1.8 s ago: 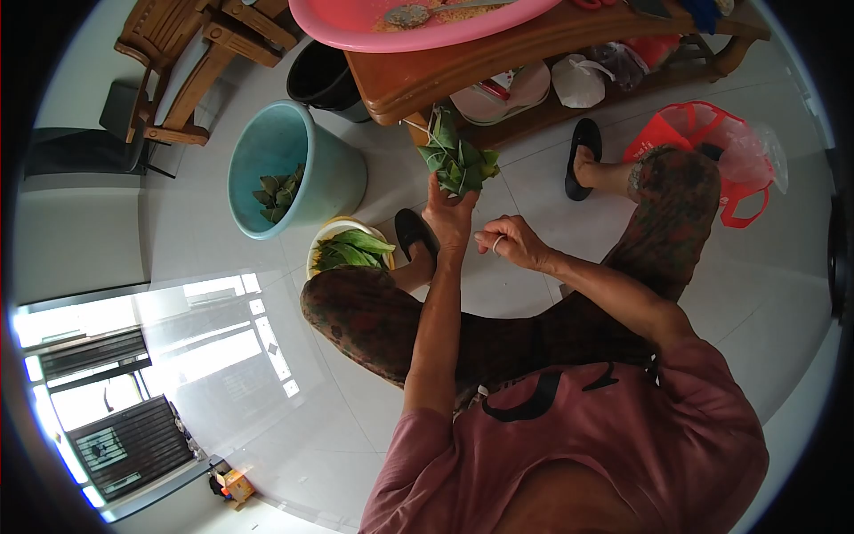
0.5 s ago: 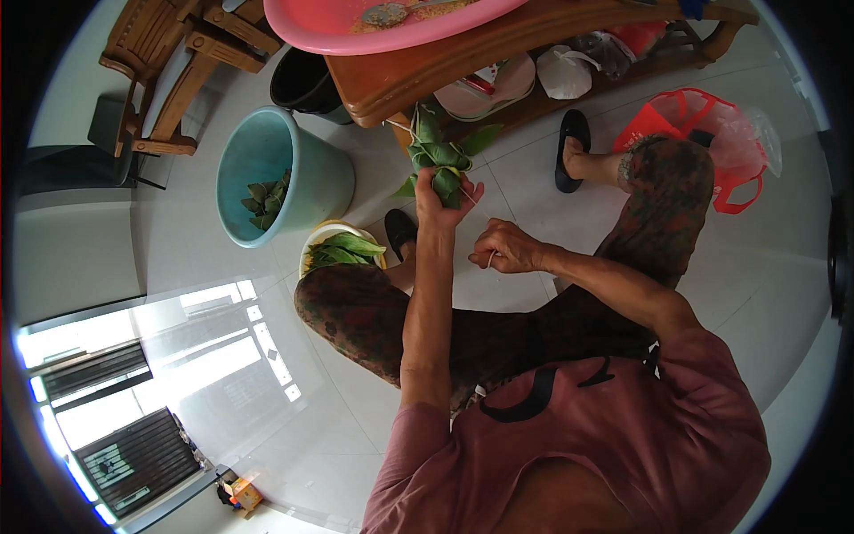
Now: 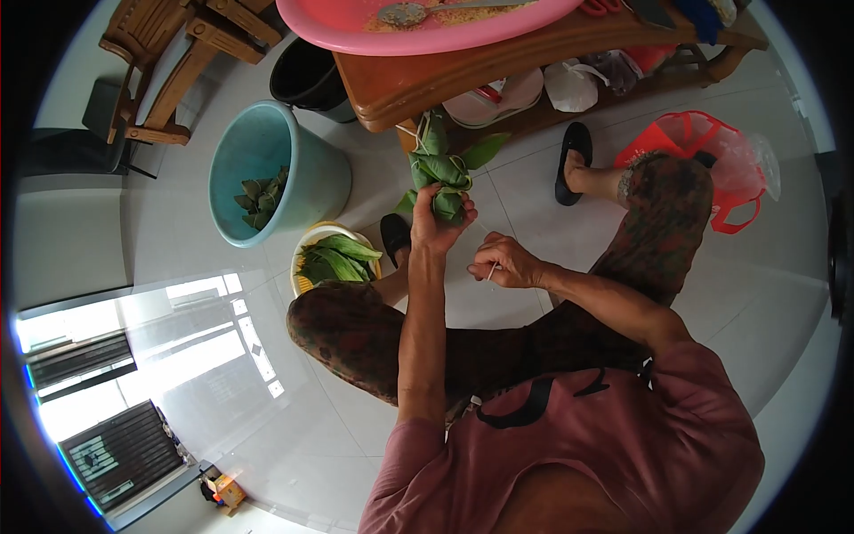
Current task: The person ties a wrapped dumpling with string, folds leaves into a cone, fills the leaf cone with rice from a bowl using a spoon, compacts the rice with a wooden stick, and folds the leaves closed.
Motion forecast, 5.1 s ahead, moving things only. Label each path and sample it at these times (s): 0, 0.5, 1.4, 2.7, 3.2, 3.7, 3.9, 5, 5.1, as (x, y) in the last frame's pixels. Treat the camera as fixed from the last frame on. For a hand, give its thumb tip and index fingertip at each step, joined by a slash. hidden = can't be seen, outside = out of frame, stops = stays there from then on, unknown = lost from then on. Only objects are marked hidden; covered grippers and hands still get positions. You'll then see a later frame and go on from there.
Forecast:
leaf-wrapped dumpling bunch: (444, 187) (428, 193) (437, 186) (434, 186) (435, 185) stops
white string: (491, 271) (349, 131) hidden (401, 187) (471, 172) (475, 166) (477, 161) (480, 169) (483, 166)
left hand: (436, 183)/(459, 181) (427, 194)/(428, 190) (456, 202)/(431, 189) (432, 177)/(438, 177) (426, 184)/(439, 175) stops
right hand: (474, 271)/(488, 277) (482, 168)/(477, 184) (361, 179)/(369, 176) (447, 177)/(442, 163) (460, 204)/(462, 197) (457, 193)/(462, 189) (458, 197)/(461, 188) (460, 199)/(464, 197) (466, 194)/(468, 194)

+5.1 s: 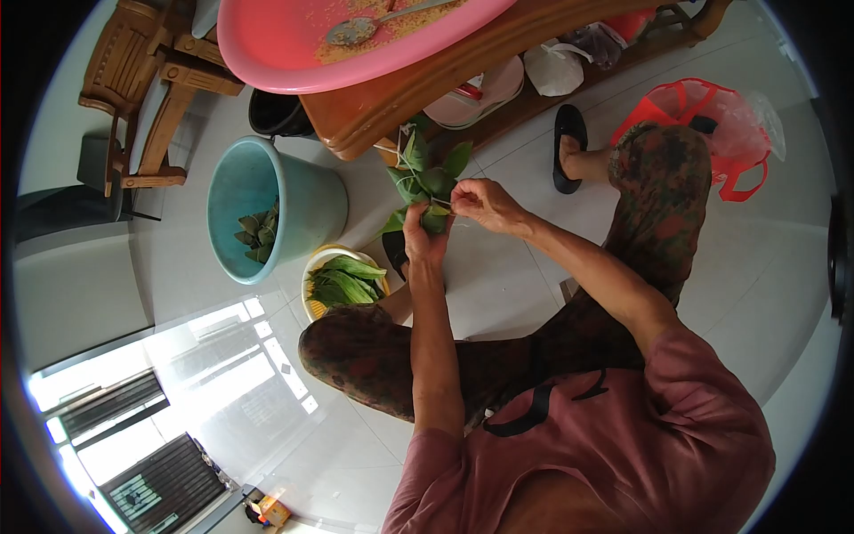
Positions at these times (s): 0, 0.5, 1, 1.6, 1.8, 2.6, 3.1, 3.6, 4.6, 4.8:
leaf-wrapped dumpling bunch: (430, 200) (433, 197) (427, 198) (426, 196) (426, 197) (435, 187) (414, 162) stops
white string: (443, 204) (452, 215) (418, 255) (374, 268) (378, 299) (455, 255) (471, 303) (471, 303) hidden hidden
left hand: (420, 201)/(428, 188) (427, 199)/(433, 188) (422, 198)/(427, 187) (421, 199)/(428, 189) (419, 199)/(427, 190) (441, 192)/(439, 184) (454, 218)/(443, 226) (340, 263)/(320, 252) (375, 339)/(373, 344) (353, 344)/(355, 342)
right hand: (456, 206)/(458, 205) (481, 213)/(490, 210) (485, 221)/(479, 215) (524, 131)/(513, 116) (528, 110)/(497, 130) (543, 286)/(546, 283) (551, 202)/(544, 177) (575, 215)/(539, 195) (439, 397)/(423, 387) (441, 390)/(427, 380)

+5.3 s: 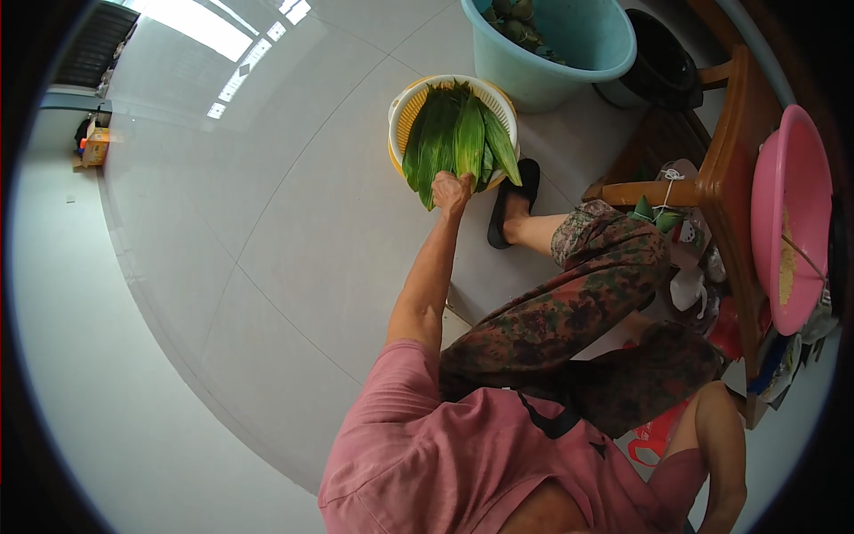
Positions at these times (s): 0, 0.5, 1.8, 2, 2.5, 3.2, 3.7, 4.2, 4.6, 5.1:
stacked green bamboo leaves: hidden hidden (442, 150) (439, 149) (476, 137) (479, 137) (467, 120) (591, 170) (742, 251) (792, 297)
pale green bamboo leaf: (468, 139) (494, 138) (506, 143) stops
left hand: (467, 178)/(455, 184) (501, 156)/(496, 158) (440, 193)/(431, 197) (437, 183)/(433, 189) (440, 203)/(427, 208) (484, 217)/(487, 201) (470, 150)/(470, 137) (568, 194)/(571, 177) (634, 154)/(656, 153) (787, 295)/(787, 257)
right hand: (588, 366)/(581, 339) (577, 346)/(573, 320) (561, 255)/(564, 244) (480, 185)/(488, 191) (482, 164)/(489, 155) (490, 153)/(481, 141) (477, 163)/(479, 136) (625, 138)/(608, 114) (801, 226)/(793, 194) (797, 359)/(812, 340)

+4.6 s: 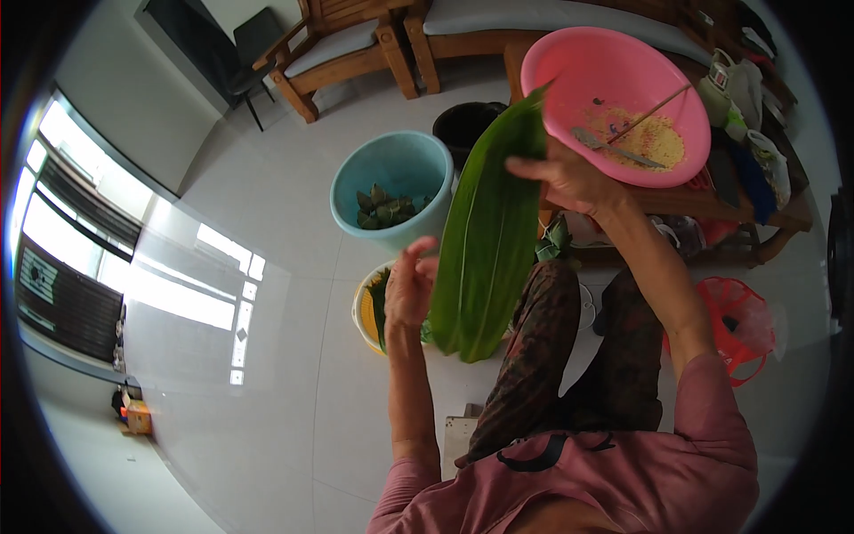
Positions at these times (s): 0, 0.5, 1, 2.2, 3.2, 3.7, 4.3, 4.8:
stacked green bamboo leaves: (488, 234) (569, 188) (579, 196) (583, 250) (530, 232) (560, 263) (600, 278) (615, 268)
left hand: (416, 257)/(435, 240) (575, 188)/(554, 173) (571, 202)/(554, 187) (580, 236)/(579, 203) (535, 237)/(520, 219) (561, 250)/(550, 220) (584, 263)/(589, 230) (583, 257)/(595, 210)
right hand: (508, 163)/(490, 158) (657, 184)/(655, 154) (660, 189)/(658, 166) (597, 238)/(584, 212) (613, 208)/(611, 175) (589, 236)/(576, 207) (594, 246)/(599, 221) (590, 254)/(578, 224)

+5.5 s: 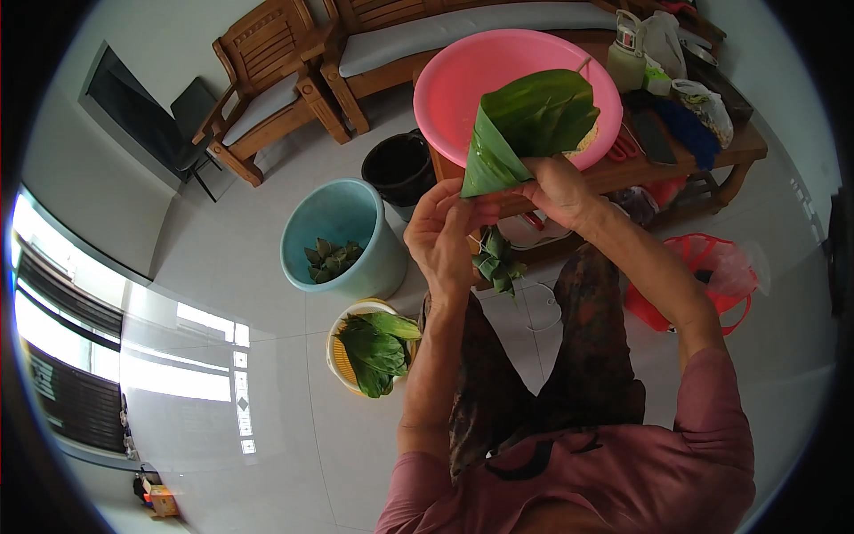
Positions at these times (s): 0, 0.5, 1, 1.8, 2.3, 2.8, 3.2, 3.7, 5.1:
stacked green bamboo leaves: (523, 131) (485, 132) (475, 115) (441, 112) (454, 116) (466, 120) (478, 87) (447, 75) (455, 86)
metal spoon: (522, 149) (522, 149) (522, 149) (522, 149) (522, 149) (522, 149) (522, 149) (522, 149) (563, 129)
wooden stick: (583, 65) (583, 65) (583, 65) (583, 65) (583, 65) (583, 65) (583, 65) (556, 93) (525, 80)
left hand: (469, 198)/(462, 181) (505, 189)/(508, 179) (523, 204)/(526, 186) (502, 157)/(499, 149) (499, 154)/(503, 158) (515, 188)/(514, 171) (520, 160)/(520, 133) (496, 113)/(487, 105) (507, 120)/(495, 116)
right hand: (505, 147)/(491, 148) (491, 184)/(472, 165) (497, 195)/(476, 178) (491, 143)/(498, 130) (479, 147)/(478, 139) (480, 162)/(458, 142) (483, 123)/(465, 115) (563, 100)/(566, 100) (584, 104)/(583, 105)

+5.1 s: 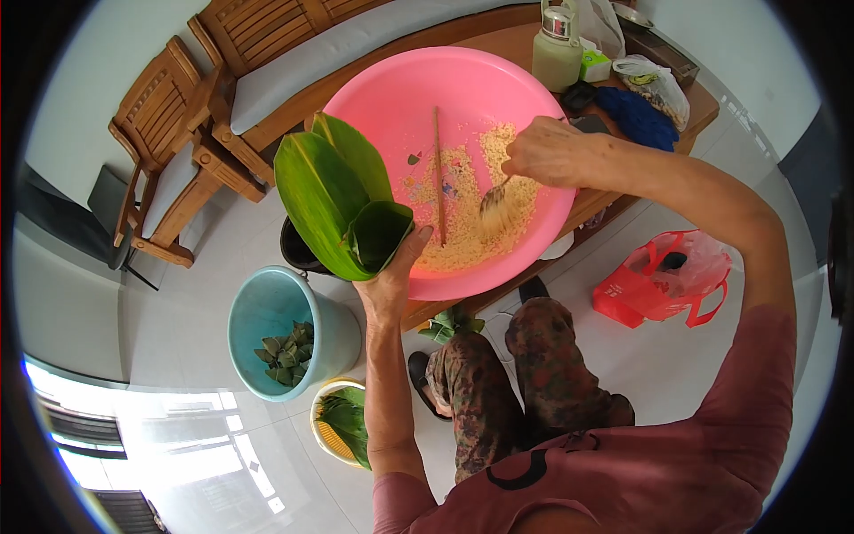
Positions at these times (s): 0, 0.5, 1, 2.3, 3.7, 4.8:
stacked green bamboo leaves: (344, 198) (339, 200) (327, 216) (372, 177) (357, 181) (347, 187)
metal spoon: (500, 191) (503, 199) (434, 221) (467, 147) (481, 196) (436, 123)
left hand: (426, 231)/(409, 226) (422, 229)/(407, 221) (414, 235)/(391, 213) (440, 234)/(424, 215) (432, 229)/(416, 215) (426, 230)/(407, 211)
right hand: (524, 152)/(522, 153) (550, 192)/(545, 189) (461, 195)/(458, 197) (504, 128)/(496, 132) (512, 178)/(508, 183) (494, 135)/(486, 129)

